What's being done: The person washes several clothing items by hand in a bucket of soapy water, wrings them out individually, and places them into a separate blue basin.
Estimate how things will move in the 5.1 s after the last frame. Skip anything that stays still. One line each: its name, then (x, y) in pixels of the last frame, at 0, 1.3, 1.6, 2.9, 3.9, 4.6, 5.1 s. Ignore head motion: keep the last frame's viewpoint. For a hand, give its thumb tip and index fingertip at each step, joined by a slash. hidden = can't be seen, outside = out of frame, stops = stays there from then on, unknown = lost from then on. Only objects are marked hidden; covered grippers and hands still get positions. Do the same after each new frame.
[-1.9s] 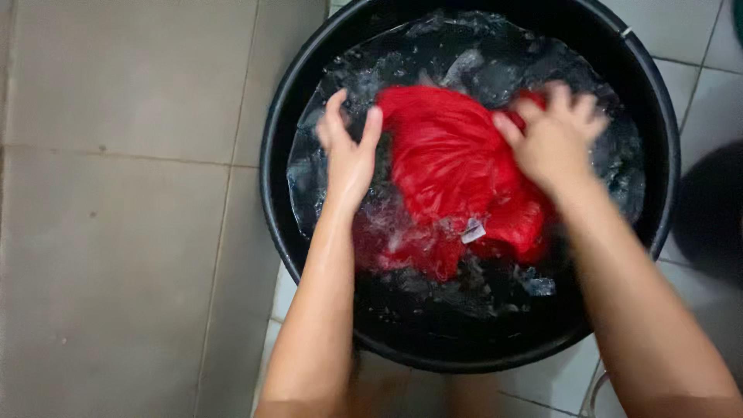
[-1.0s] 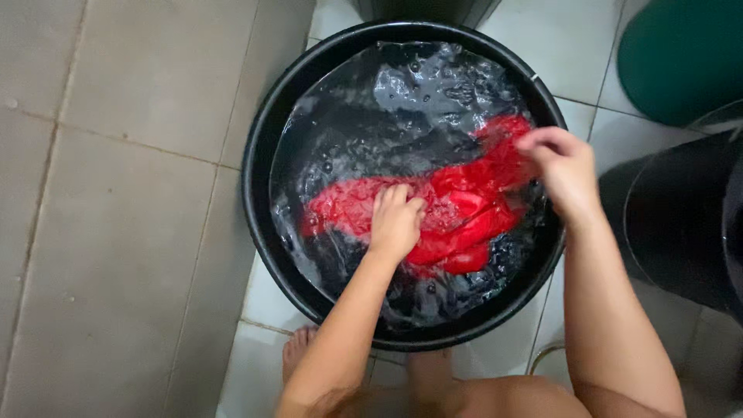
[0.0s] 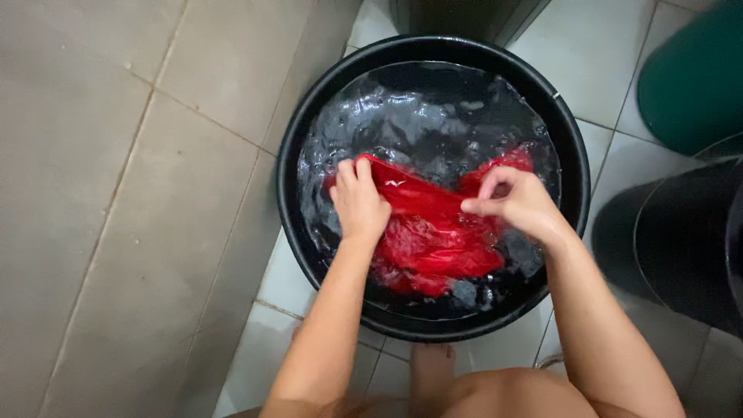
red T-shirt: (427, 223) (448, 161) (435, 195) (475, 60) (486, 150) (531, 123) (546, 175)
left hand: (374, 195)/(367, 165) (398, 167)/(407, 110) (403, 197)/(411, 161) outside (405, 183)/(387, 138) (477, 99)/(499, 82) (475, 200)/(488, 137)
right hand: (469, 205)/(483, 199) (552, 173)/(534, 113) (491, 209)/(486, 160) (550, 148)/(558, 136) (546, 156)/(547, 126) (652, 152)/(609, 123) (665, 177)/(608, 123)

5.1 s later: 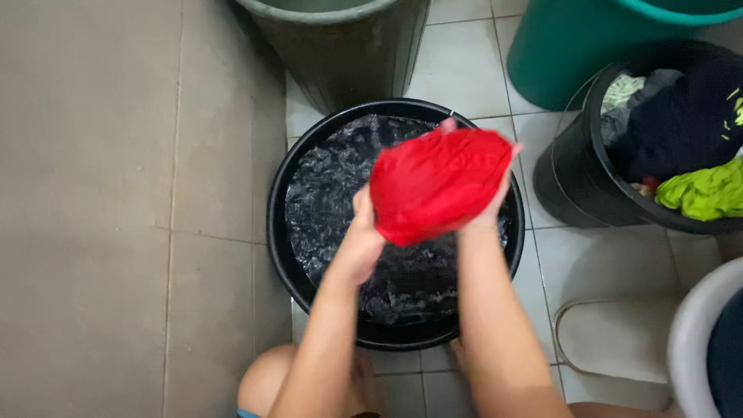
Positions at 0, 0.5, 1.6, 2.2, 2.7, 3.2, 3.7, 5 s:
red T-shirt: (441, 183) (443, 186) (429, 235) (441, 206) (452, 207) (450, 191) (447, 237) (468, 198)
left hand: (401, 225)/(390, 175) (379, 165)/(410, 175) (485, 284)/(479, 276) (434, 217)/(416, 213) (441, 228)/(417, 225) (434, 215)/(422, 207) (517, 301)/(507, 288) (457, 191)/(447, 164)
right hand: (519, 148)/(460, 131) (524, 141)/(470, 135) (405, 202)/(409, 195) (517, 166)/(460, 172) (561, 166)/(475, 146) (501, 132)/(478, 132) (422, 196)/(408, 189) (506, 152)/(491, 149)

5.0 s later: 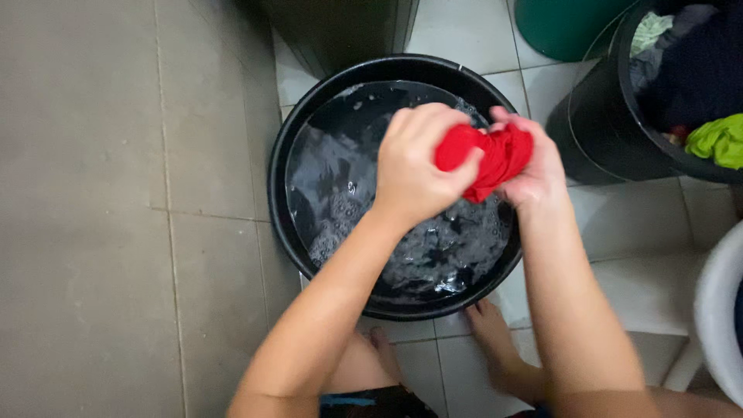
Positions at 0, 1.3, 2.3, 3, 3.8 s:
red T-shirt: (488, 157) (460, 202) outside outside hidden
dark navy shirt with neon print: (697, 75) (697, 75) (697, 75) (672, 49) (561, 63)
left hand: (470, 153)/(460, 121) (491, 229)/(476, 228) outside (605, 169)/(623, 123) (528, 123)/(510, 56)
right hand: (516, 111)/(500, 108) (437, 162)/(431, 165) outside (694, 56)/outside (619, 28)/outside

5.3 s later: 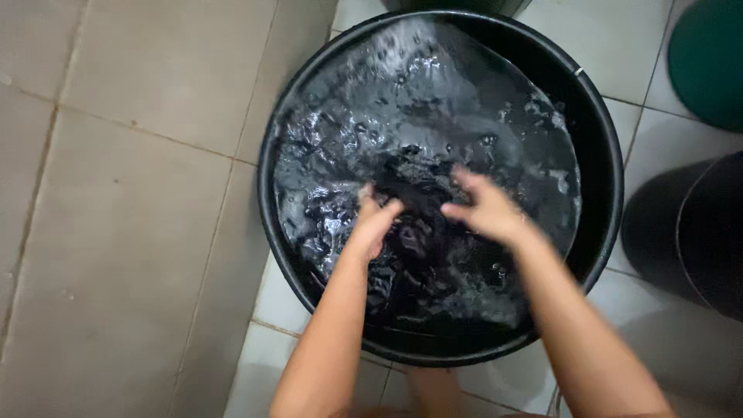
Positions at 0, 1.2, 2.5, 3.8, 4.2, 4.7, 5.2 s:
dark navy shirt with neon print: (418, 215) (458, 214) (410, 206) (399, 207) (416, 179) (416, 194) (445, 168)
left hand: (398, 205)/(384, 187) (397, 174)/(393, 171) (406, 187)/(418, 179) (395, 174)/(411, 164) (385, 170)/(359, 150) (391, 157)/(419, 152) (410, 137)/(388, 121)
right hand: (452, 207)/(457, 170) (543, 228)/(537, 208) (374, 228)/(390, 216) (383, 219)/(400, 215) (428, 196)/(439, 151) (382, 230)/(402, 205) (499, 164)/(515, 159)

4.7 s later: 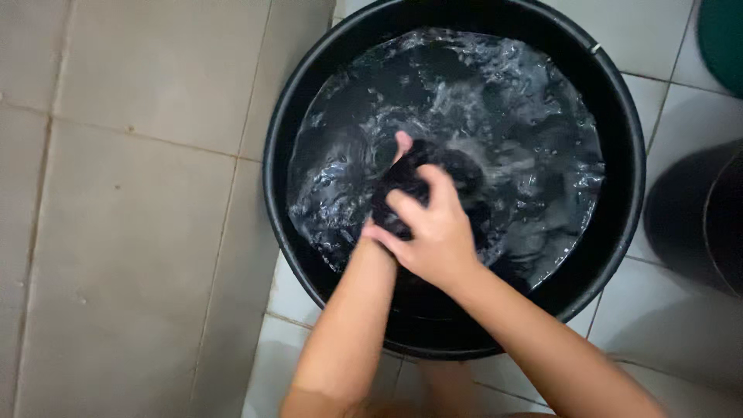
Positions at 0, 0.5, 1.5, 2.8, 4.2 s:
dark navy shirt with neon print: (420, 186) (451, 156) (437, 202) (416, 197) (424, 187)
left hand: (394, 147)/(423, 140) (412, 125)/(389, 109) (406, 205)/(376, 167) (405, 162)/(386, 151) (407, 163)/(417, 158)
right hand: (384, 225)/(404, 199) (508, 150)/(526, 145) (438, 187)/(450, 152) (434, 184)/(448, 151) (394, 191)/(412, 202)

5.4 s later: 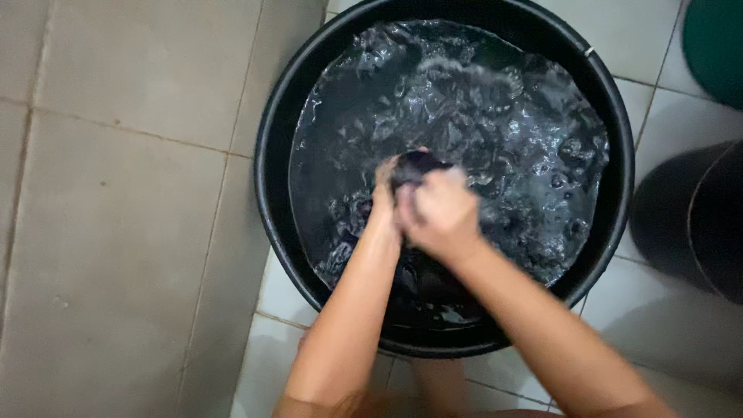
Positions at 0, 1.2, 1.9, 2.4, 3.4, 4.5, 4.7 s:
dark navy shirt with neon print: (418, 186) (431, 203) (439, 211) (438, 226) (462, 202) (448, 209) (441, 216)
left hand: (401, 150)/(417, 154) (384, 181)/(383, 177) (417, 176)/(420, 174) (388, 181)/(388, 181) (428, 215)/(411, 203) (395, 232)/(392, 174) (413, 239)/(406, 203)
right hand: (405, 191)/(421, 204) (430, 188)/(439, 158) (444, 147)/(454, 165) (437, 186)/(451, 167) (454, 161)/(467, 135) (510, 199)/(495, 151) (471, 217)/(478, 171)

